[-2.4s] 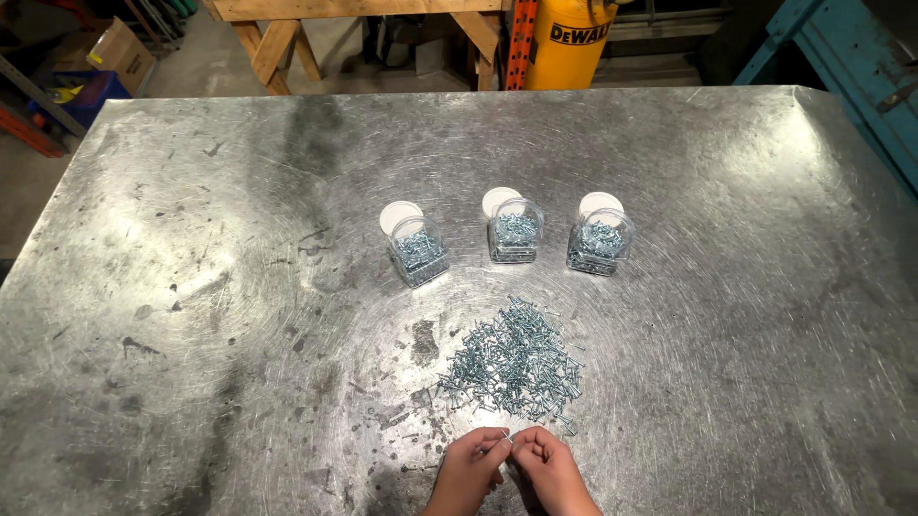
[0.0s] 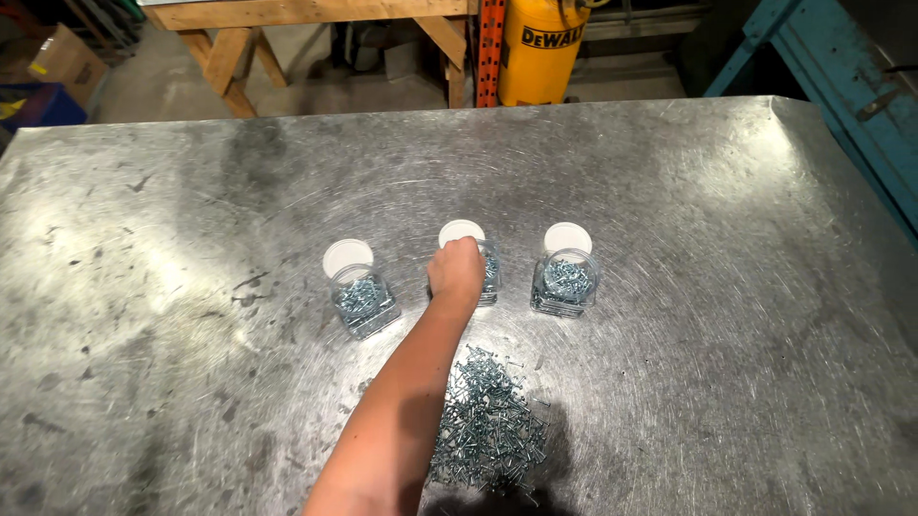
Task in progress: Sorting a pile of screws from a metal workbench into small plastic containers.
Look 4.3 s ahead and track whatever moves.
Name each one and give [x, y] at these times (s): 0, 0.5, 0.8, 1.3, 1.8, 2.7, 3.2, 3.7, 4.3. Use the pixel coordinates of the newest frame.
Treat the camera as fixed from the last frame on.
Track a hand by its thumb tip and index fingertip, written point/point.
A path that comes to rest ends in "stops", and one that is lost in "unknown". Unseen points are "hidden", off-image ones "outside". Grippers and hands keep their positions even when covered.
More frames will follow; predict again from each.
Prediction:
left hand: [469, 259]/[472, 263] [454, 277]/[455, 274] [398, 451]/[404, 454] outside [452, 508]/[454, 507] outside outside outside/[480, 514] outside/[477, 514]

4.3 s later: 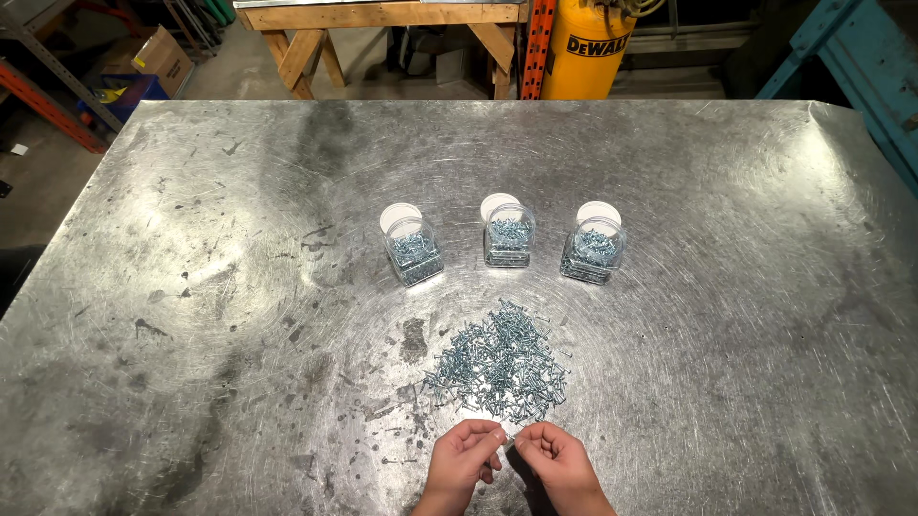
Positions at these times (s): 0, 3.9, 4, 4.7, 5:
left hand: [502, 434]/[502, 431] [473, 405]/[475, 406] [480, 401]/[480, 402] [501, 420]/[501, 421] [508, 426]/[506, 421]

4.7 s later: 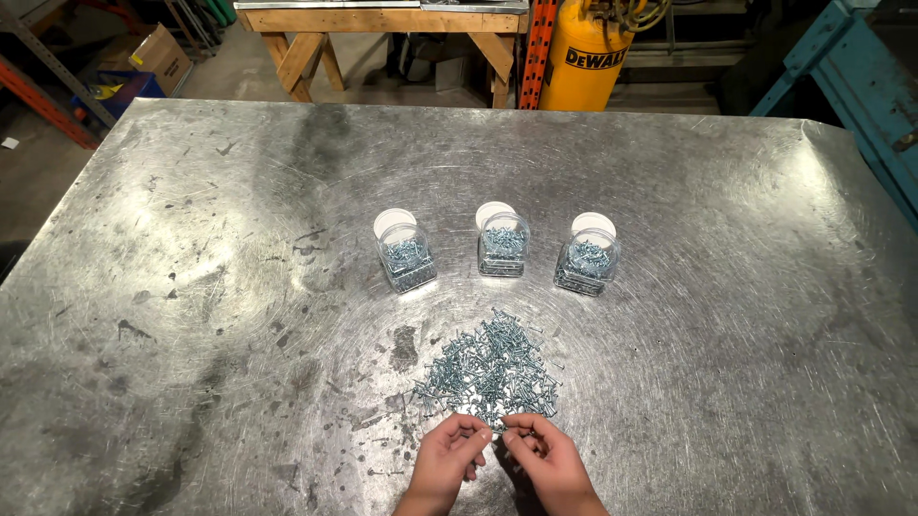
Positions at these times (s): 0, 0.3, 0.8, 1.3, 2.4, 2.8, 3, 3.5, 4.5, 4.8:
small silver screw: [496, 434] [502, 433] [505, 438] [512, 441] [600, 256] hidden hidden hidden hidden hidden
small silver screw: hidden hidden hidden hidden hidden hidden hidden hidden [529, 402] [525, 429]
left hand: [489, 433]/[489, 434] [497, 439]/[495, 434] [500, 441]/[503, 431] [512, 453]/[507, 448] unknown
right hand: [507, 439]/[501, 423] [510, 440]/[504, 430] [507, 451]/[509, 441] [517, 443]/[509, 434] [604, 251]/[605, 257] [604, 254]/[604, 253] [591, 330]/[587, 329] [523, 404]/[526, 389] [530, 408]/[527, 399] [529, 432]/[526, 418]

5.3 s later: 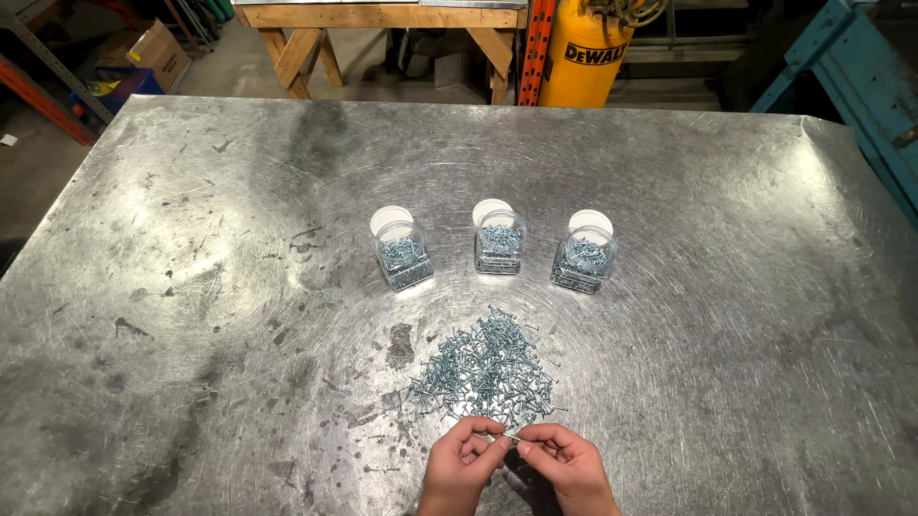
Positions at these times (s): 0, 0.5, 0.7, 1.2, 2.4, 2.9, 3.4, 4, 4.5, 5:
small silver screw: [514, 439] [513, 436] [515, 438] [527, 426] hidden hidden hidden hidden hidden hidden
left hand: [506, 441]/[504, 434] [504, 440]/[501, 435] [505, 439]/[501, 436] [507, 446]/[500, 434] [476, 442]/[472, 438] [480, 458]/[478, 456] stops
right hand: [520, 448]/[519, 435] [523, 445]/[526, 427] [527, 443]/[527, 426] [535, 438]/[534, 422] [584, 289]/[590, 277] [537, 430]/[537, 419] [533, 424]/[533, 415] [545, 420]/[542, 411] [537, 424]/[544, 430] [533, 424]/[534, 432]

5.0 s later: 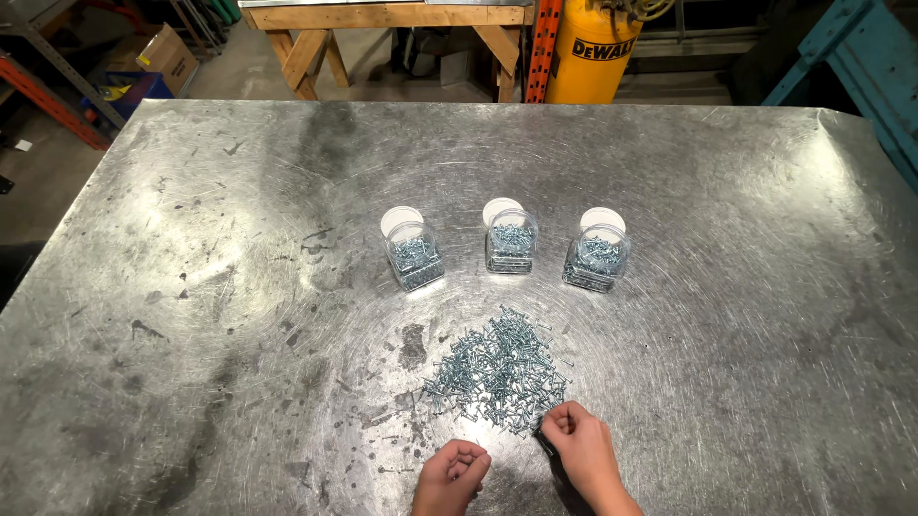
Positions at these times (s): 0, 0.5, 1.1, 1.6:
small silver screw: [541, 421] [513, 436] stops
left hand: [487, 458]/[486, 461] [510, 441]/[509, 440] [503, 443]/[501, 436] [505, 444]/[502, 437]
right hand: [543, 423]/[544, 431] [513, 445]/[516, 445] [515, 445]/[512, 437] [517, 444]/[514, 434]

